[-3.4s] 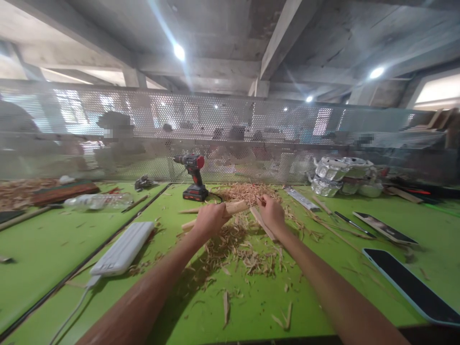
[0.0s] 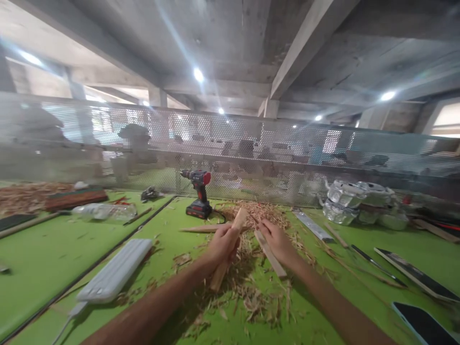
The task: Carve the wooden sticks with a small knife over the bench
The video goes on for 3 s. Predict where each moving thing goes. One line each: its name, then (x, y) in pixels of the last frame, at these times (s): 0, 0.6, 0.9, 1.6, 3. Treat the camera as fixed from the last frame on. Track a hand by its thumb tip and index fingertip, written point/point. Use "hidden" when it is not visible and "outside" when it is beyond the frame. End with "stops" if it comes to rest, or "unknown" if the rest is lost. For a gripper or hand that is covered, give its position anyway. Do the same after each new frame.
wide pale wooden stick: (230, 246) (234, 248) (235, 250) (235, 247) (245, 259)
small carving knife: (258, 224) (251, 232) (252, 231) (271, 225) (290, 223)
left hand: (241, 225)/(237, 236) (250, 229)/(242, 242) (250, 231)/(243, 244) (250, 234)/(242, 245) (259, 242)/(253, 254)
right hand: (259, 224)/(255, 231) (256, 237)/(249, 233) (257, 236)/(252, 231) (275, 227)/(269, 225) (284, 221)/(282, 225)

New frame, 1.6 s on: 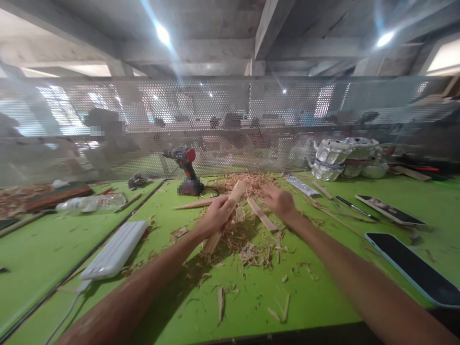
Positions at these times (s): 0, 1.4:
wide pale wooden stick: (226, 213) (237, 221)
small carving knife: (262, 190) (279, 185)
left hand: (240, 199)/(234, 210) (248, 205)/(244, 216)
right hand: (265, 190)/(260, 190) (274, 184)/(272, 188)

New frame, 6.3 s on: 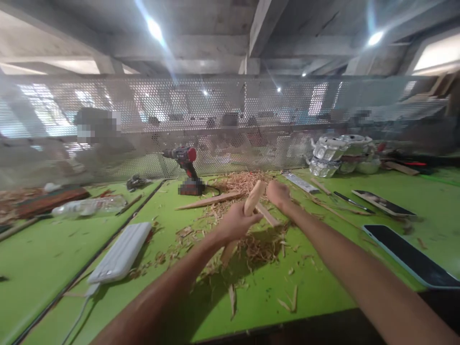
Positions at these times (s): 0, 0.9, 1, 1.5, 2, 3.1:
wide pale wooden stick: (242, 220) (238, 216) (237, 215) (231, 215) (233, 217) (234, 220)
left hand: (257, 215)/(250, 216) (257, 212)/(244, 220) (257, 210)/(242, 220) (245, 209)/(240, 212) (242, 215)/(241, 212) (243, 219)/(243, 217)
right hand: (268, 189)/(269, 192) (270, 189)/(272, 189) (270, 188)/(273, 189) (251, 195)/(252, 196) (252, 202)/(253, 205) (257, 195)/(255, 198)

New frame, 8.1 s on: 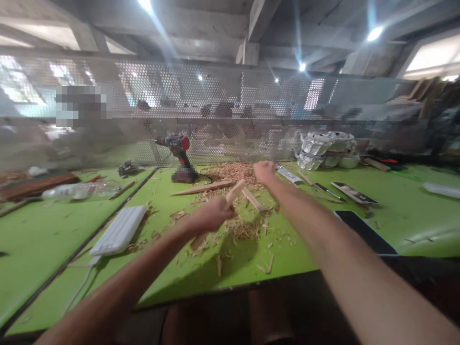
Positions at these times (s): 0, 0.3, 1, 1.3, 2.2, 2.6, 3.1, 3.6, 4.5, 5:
wide pale wooden stick: (219, 211) (216, 206) (216, 195) (212, 196) (207, 199) (206, 200) (208, 204) (211, 206) (217, 207) (216, 205)
small carving knife: hidden hidden (252, 185) (250, 186) (247, 184) (249, 182) (247, 181) (251, 180) (230, 193) (231, 190)
left hand: (231, 209)/(226, 210) (233, 204)/(224, 207) (219, 177)/(227, 192) (212, 177)/(224, 188) (206, 175)/(218, 191) (205, 177)/(214, 191) (213, 181)/(215, 190) (215, 187)/(216, 190) (225, 197)/(223, 196) (227, 195)/(224, 196)

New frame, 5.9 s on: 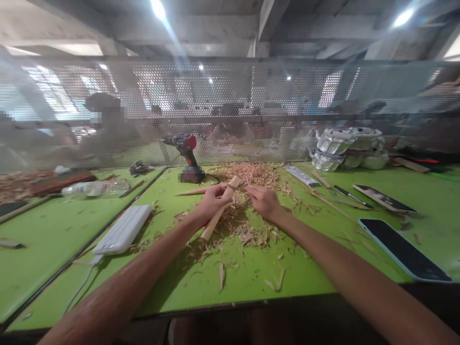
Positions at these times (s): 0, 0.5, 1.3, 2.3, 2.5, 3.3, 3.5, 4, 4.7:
wide pale wooden stick: (221, 207) (217, 202) (223, 207) (225, 205) (222, 203) (219, 209) (219, 210) (220, 213) (209, 202)
small carving knife: (241, 189) (274, 173) (240, 190) (248, 188) (291, 170) (274, 178) (274, 179) stops
left hand: (233, 199)/(231, 196) (232, 197)/(228, 195) (237, 198)/(237, 194) (243, 191)/(240, 196) (239, 193)/(240, 187) (230, 193)/(234, 186) (231, 194)/(233, 184) (234, 197)/(234, 189) (221, 181)/(217, 180)
right hand: (247, 192)/(241, 190) (271, 180)/(268, 183) (243, 190)/(242, 191) (252, 186)/(253, 189) (281, 167)/(281, 175) (266, 176)/(274, 187) (267, 178)/(269, 184) (267, 185)/(265, 182) (265, 187)/(265, 184)

